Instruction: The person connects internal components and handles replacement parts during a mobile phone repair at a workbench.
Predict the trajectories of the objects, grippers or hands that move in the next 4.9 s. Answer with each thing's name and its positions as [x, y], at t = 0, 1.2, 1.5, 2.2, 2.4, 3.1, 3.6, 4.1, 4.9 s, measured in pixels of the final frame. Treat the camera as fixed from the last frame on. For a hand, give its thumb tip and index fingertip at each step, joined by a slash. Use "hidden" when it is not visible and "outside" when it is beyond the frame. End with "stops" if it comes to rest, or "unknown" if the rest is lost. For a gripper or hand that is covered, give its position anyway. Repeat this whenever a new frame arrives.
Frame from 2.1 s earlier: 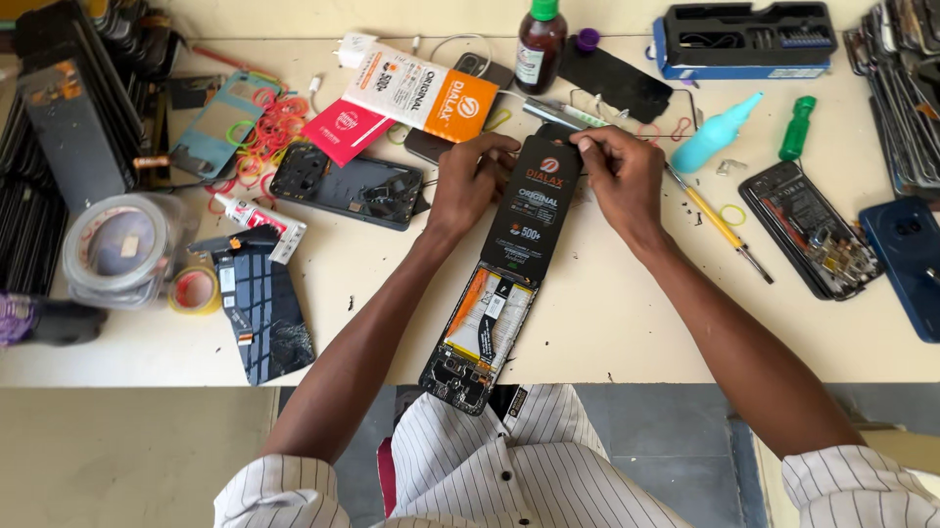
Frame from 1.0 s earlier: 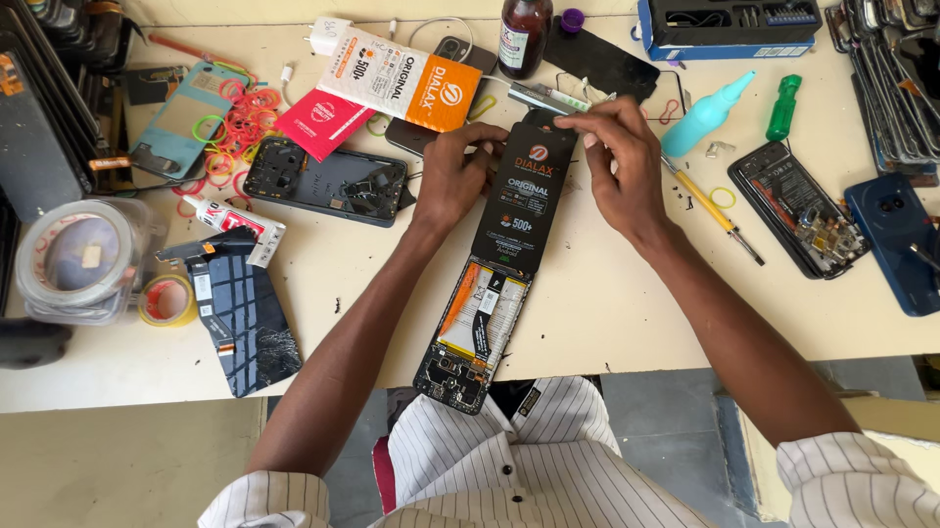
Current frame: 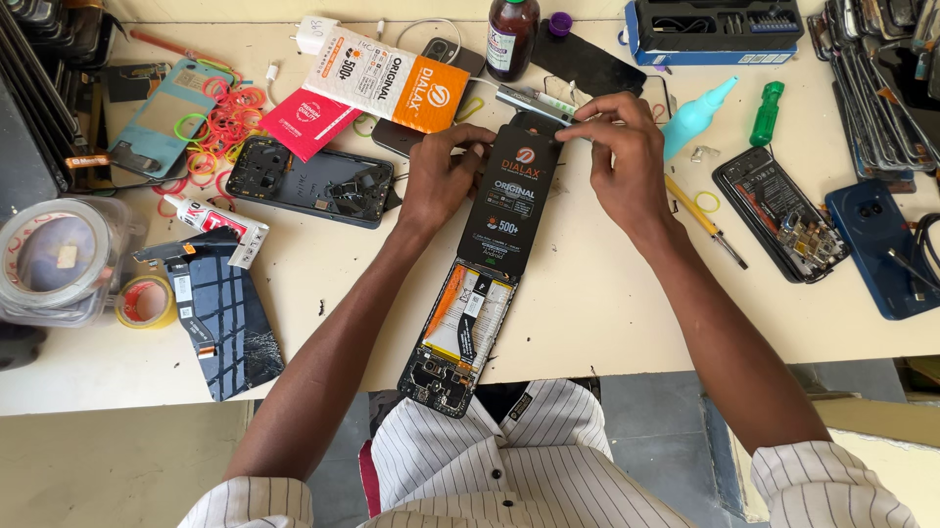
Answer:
left hand: [480, 147]/[492, 139] [482, 148]/[493, 137] [490, 146]/[492, 131] [503, 194]/[495, 136] [503, 191]/[497, 132] [505, 203]/[495, 141] [503, 214]/[494, 141] stops
right hand: [600, 144]/[558, 135] [566, 137]/[556, 124] [565, 134]/[554, 123] [544, 136]/[539, 121] [544, 133]/[539, 123] [539, 133]/[540, 127] [540, 133]/[540, 127] [535, 136]/[541, 134] [513, 209]/[516, 201]

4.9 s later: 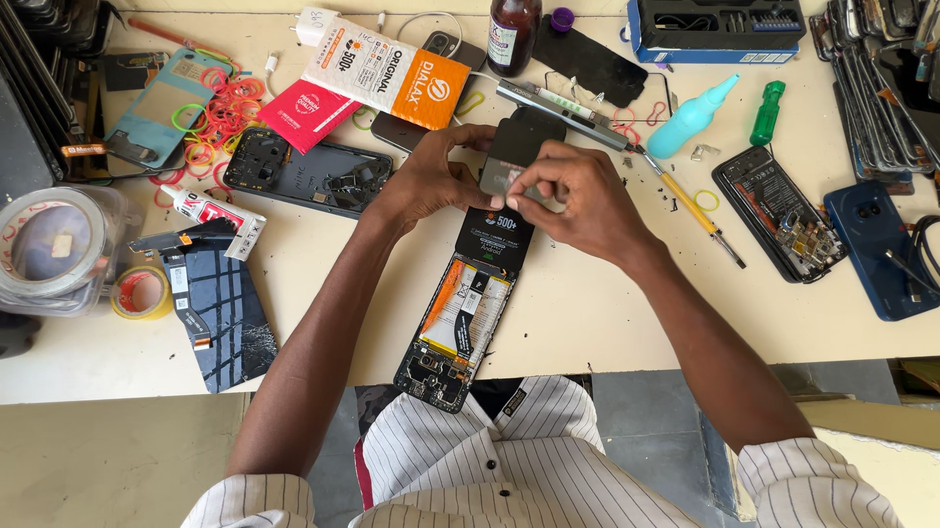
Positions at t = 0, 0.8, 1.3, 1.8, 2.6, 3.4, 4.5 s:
clear screen protective film with DIALAX print: [507, 198] [498, 229] [507, 198] [510, 197] [505, 198] [505, 194] [497, 203]
left hand: [499, 211]/[494, 136] [494, 212]/[491, 137] [502, 213]/[494, 137] [502, 211]/[498, 137] [496, 210]/[493, 134] [467, 159]/[463, 133] [457, 162]/[455, 144]
right hand: [514, 204]/[517, 196] [519, 263]/[518, 251] [578, 138]/[572, 131] [562, 130]/[561, 124] [540, 140]/[540, 130] [536, 144]/[535, 133] [532, 149]/[530, 138]

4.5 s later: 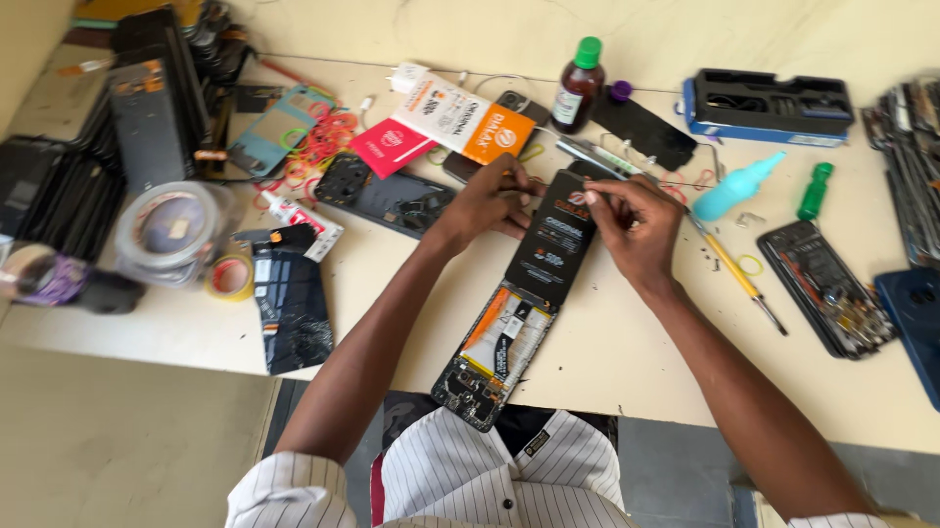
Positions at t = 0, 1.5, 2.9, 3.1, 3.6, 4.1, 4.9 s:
clear screen protective film with DIALAX print: [554, 239] [555, 241] [576, 232] [574, 232] [559, 229] stops
left hand: [520, 202]/[521, 186] [519, 201]/[523, 183] [535, 189]/[534, 174] [536, 188]/[534, 173] [526, 186]/[528, 172] [530, 186]/[533, 172] [534, 190]/[538, 177]
right hand: [591, 195]/[590, 185] [590, 195]/[590, 184] [607, 193]/[609, 179] [607, 190]/[608, 178] [595, 185]/[595, 181] [589, 188]/[590, 184] [605, 177]/[601, 175]

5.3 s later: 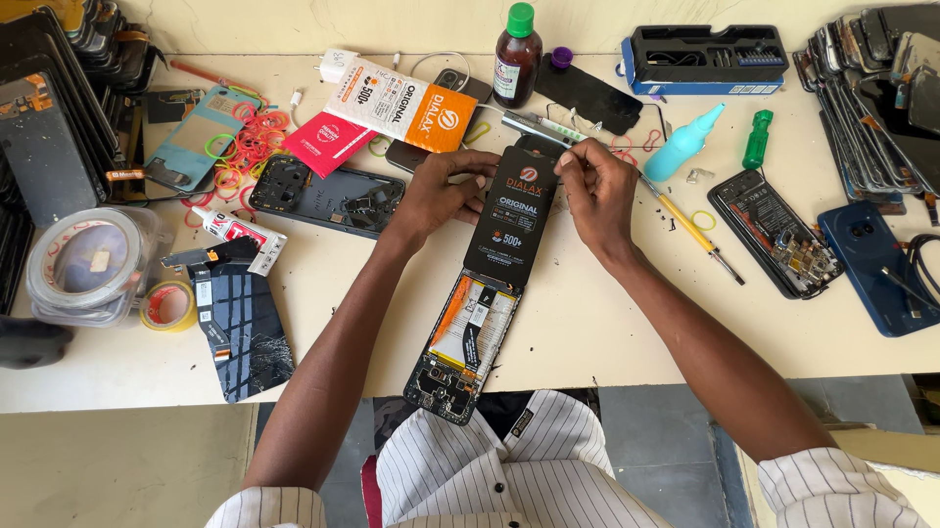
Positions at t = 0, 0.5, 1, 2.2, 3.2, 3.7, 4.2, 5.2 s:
right hand: [565, 154]/[564, 175] [562, 152]/[573, 187] [554, 156]/[563, 188] [543, 166]/[555, 193] [567, 144]/[568, 178] [564, 148]/[553, 168] [574, 158]/[540, 173] [567, 154]/[552, 149]

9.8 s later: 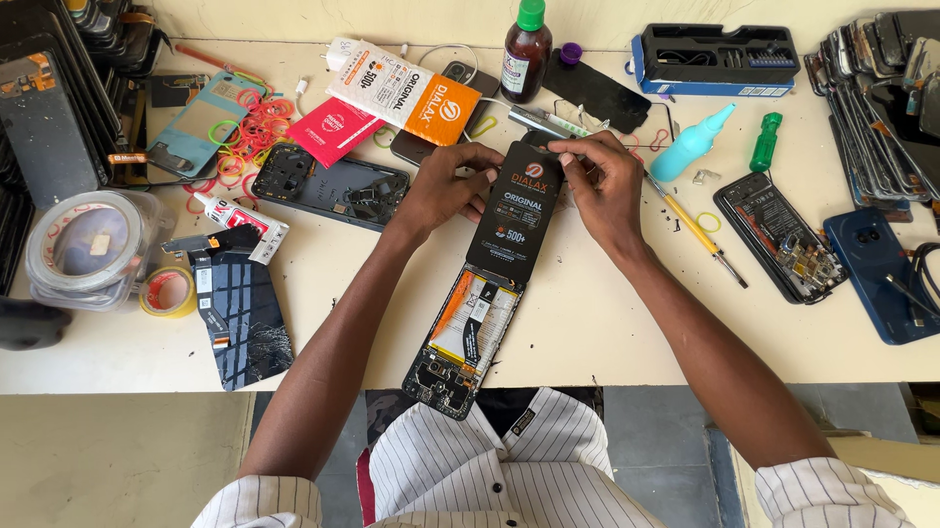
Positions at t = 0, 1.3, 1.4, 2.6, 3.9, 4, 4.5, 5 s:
left hand: [494, 175]/[502, 164] [490, 177]/[501, 168] [490, 177]/[501, 167] [490, 178]/[500, 169] [499, 177]/[506, 168] [500, 175]/[507, 164] [501, 179]/[508, 168] [497, 195]/[490, 182]
right hand: [563, 156]/[553, 145] [562, 158]/[551, 146] [562, 157]/[551, 147] [569, 201]/[518, 215] [575, 164]/[558, 152] [573, 162]/[562, 150] [576, 156]/[565, 149] [558, 169]/[549, 161]

